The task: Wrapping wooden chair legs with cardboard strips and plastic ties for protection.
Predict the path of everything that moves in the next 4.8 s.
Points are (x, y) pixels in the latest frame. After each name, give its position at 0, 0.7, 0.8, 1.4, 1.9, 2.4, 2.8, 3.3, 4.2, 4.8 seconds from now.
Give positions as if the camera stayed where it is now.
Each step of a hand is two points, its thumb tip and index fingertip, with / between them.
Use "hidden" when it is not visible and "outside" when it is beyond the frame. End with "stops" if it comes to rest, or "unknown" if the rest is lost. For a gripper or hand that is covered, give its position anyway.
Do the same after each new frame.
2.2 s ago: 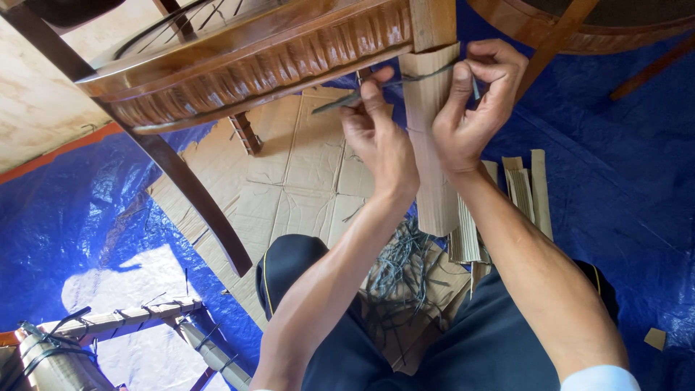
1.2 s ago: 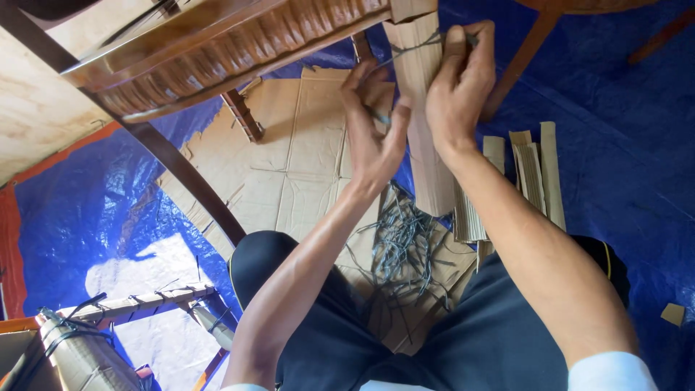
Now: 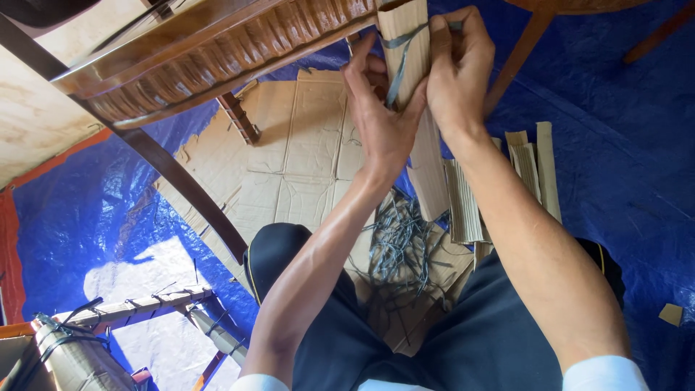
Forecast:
dark green plastic tie: (404, 39) (417, 42) (379, 54) (411, 35) (413, 36) (443, 51) (455, 28) (466, 17) (450, 16) (424, 39)
left hand: (429, 81)/(363, 34) (402, 57)/(404, 50) (385, 54)/(399, 51) (371, 54)/(382, 53) (380, 54)/(385, 55) (425, 56)/(428, 29) (422, 51)/(439, 12) (415, 53)/(417, 32) (424, 49)/(411, 34) (423, 50)/(413, 36)
right hand: (440, 17)/(436, 29) (444, 9)/(432, 24) (448, 3)/(434, 18) (464, 23)/(418, 37) (441, 21)/(440, 27) (429, 36)/(431, 40) (433, 28)/(427, 40) (439, 22)/(446, 19) (426, 25)/(437, 18) (433, 48)/(431, 37)

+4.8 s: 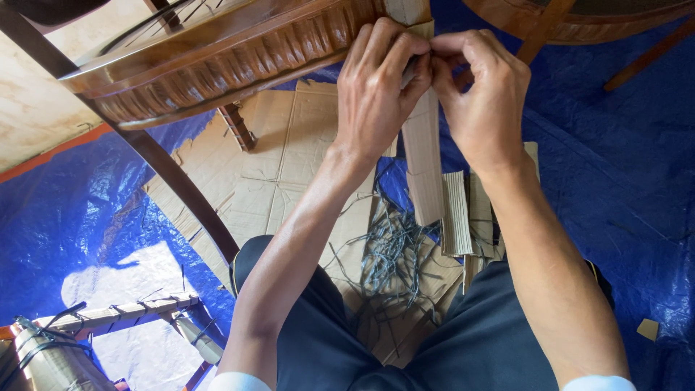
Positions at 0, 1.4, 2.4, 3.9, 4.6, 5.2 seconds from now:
dark green plastic tie: (430, 51) (427, 50) (413, 43) (409, 48) (390, 43) (390, 46)
left hand: (428, 62)/(419, 48) (425, 76)/(416, 57) (427, 74)/(412, 56) (424, 74)/(409, 57) (418, 67)/(399, 60) (415, 77)/(399, 67)
right hand: (438, 61)/(437, 50) (442, 55)/(451, 33) (427, 52)/(432, 36) (435, 49)/(446, 38) (423, 46)/(433, 34) (408, 56)/(408, 45)

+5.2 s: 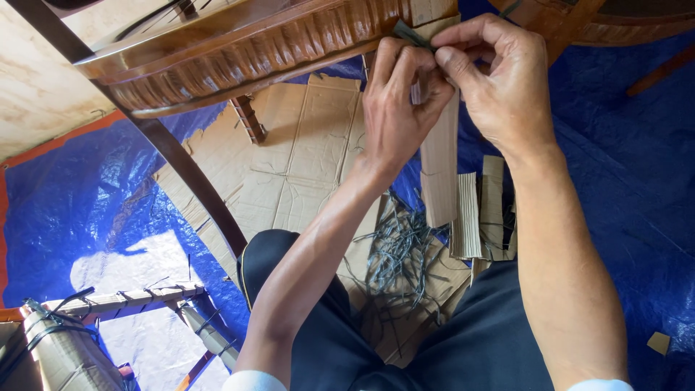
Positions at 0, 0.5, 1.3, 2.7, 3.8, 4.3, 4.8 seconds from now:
left hand: (443, 74)/(428, 62) (441, 79)/(428, 51) (430, 70)/(427, 57) (413, 86)/(396, 62) (406, 95)/(397, 88) (390, 100)/(368, 85) (382, 101)/(364, 86)
right hand: (437, 52)/(438, 40) (449, 47)/(455, 34) (432, 55)/(440, 43) unknown

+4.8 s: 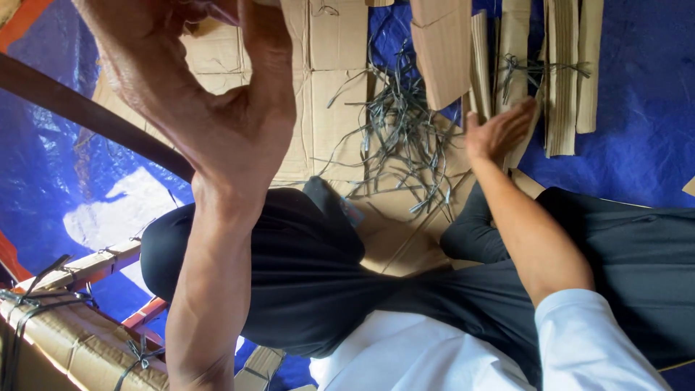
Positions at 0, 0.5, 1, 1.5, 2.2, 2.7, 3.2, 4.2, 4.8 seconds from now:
dark green plastic tie: hidden hidden hidden hidden (486, 2) (473, 28) outside outside outside
bundle of corrugated cardboard strips: (532, 67) (577, 78) (571, 271) stops
left hand: outside outside outside outside (318, 17)/outside outside outside outside (204, 41)/(190, 28)
right hand: (473, 112)/(532, 95) (545, 105)/(567, 111) (423, 132)/(438, 104) (458, 79)/(452, 73) outside outside outside outside outside

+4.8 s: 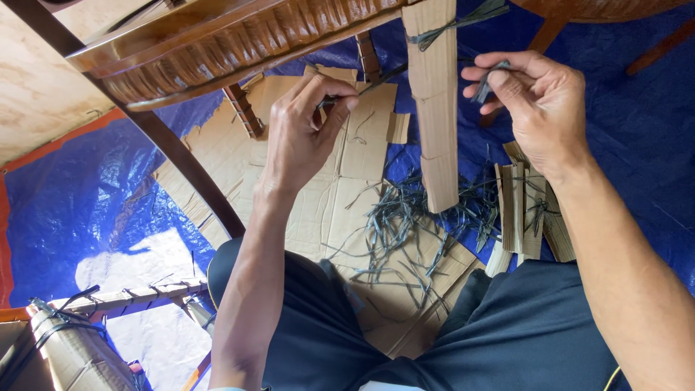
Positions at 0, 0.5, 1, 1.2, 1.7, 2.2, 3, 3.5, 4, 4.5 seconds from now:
dark green plastic tie: (393, 73) (384, 86) (492, 48) (474, 40) (477, 53) (508, 23) (504, 105) (483, 86) (461, 65) (447, 97)
left hand: (354, 99)/(349, 93) (312, 204)/(311, 203) (347, 77)/(347, 52) (393, 52)/(399, 31) (357, 89)/(351, 110) (384, 64)/(370, 26) (393, 106)/(383, 102) (470, 107)/(460, 91) (424, 72)/(433, 44) (425, 76)/(423, 62)
right hand: (487, 74)/(478, 62) (492, 61)/(482, 62) (474, 62)/(458, 63) (446, 65)/(435, 65) (590, 28)/(579, 31) (483, 45)/(469, 51) (480, 81)/(473, 75) (440, 78)/(438, 74) (447, 81)/(436, 87) (451, 78)/(450, 75)

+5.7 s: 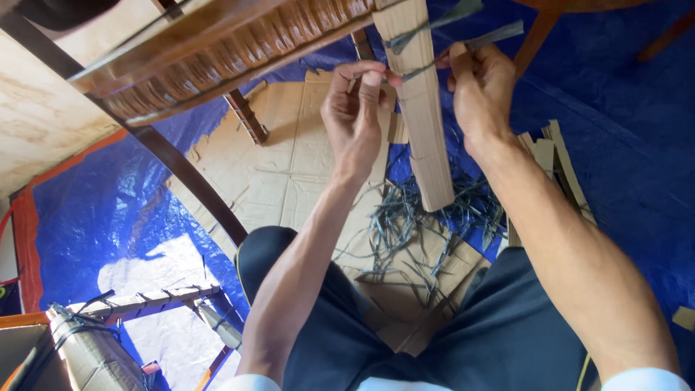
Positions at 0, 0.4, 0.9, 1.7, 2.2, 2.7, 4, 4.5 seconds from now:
dark green plastic tie: (421, 70) (417, 69) (439, 55) (421, 79) (422, 88) (431, 81) hidden hidden
left hand: (376, 73)/(383, 70) (370, 74)/(377, 70) (403, 83)/(409, 75) (409, 57)/(418, 3) (416, 68)/(426, 15) (412, 74)/(422, 30) (350, 87)/(345, 82) (369, 113)/(363, 94)
right hand: (453, 42)/(442, 57) (442, 57)/(432, 60) (435, 57)/(436, 55) (430, 73)/(430, 68) (433, 65)/(436, 67) (441, 58)/(441, 56) unknown

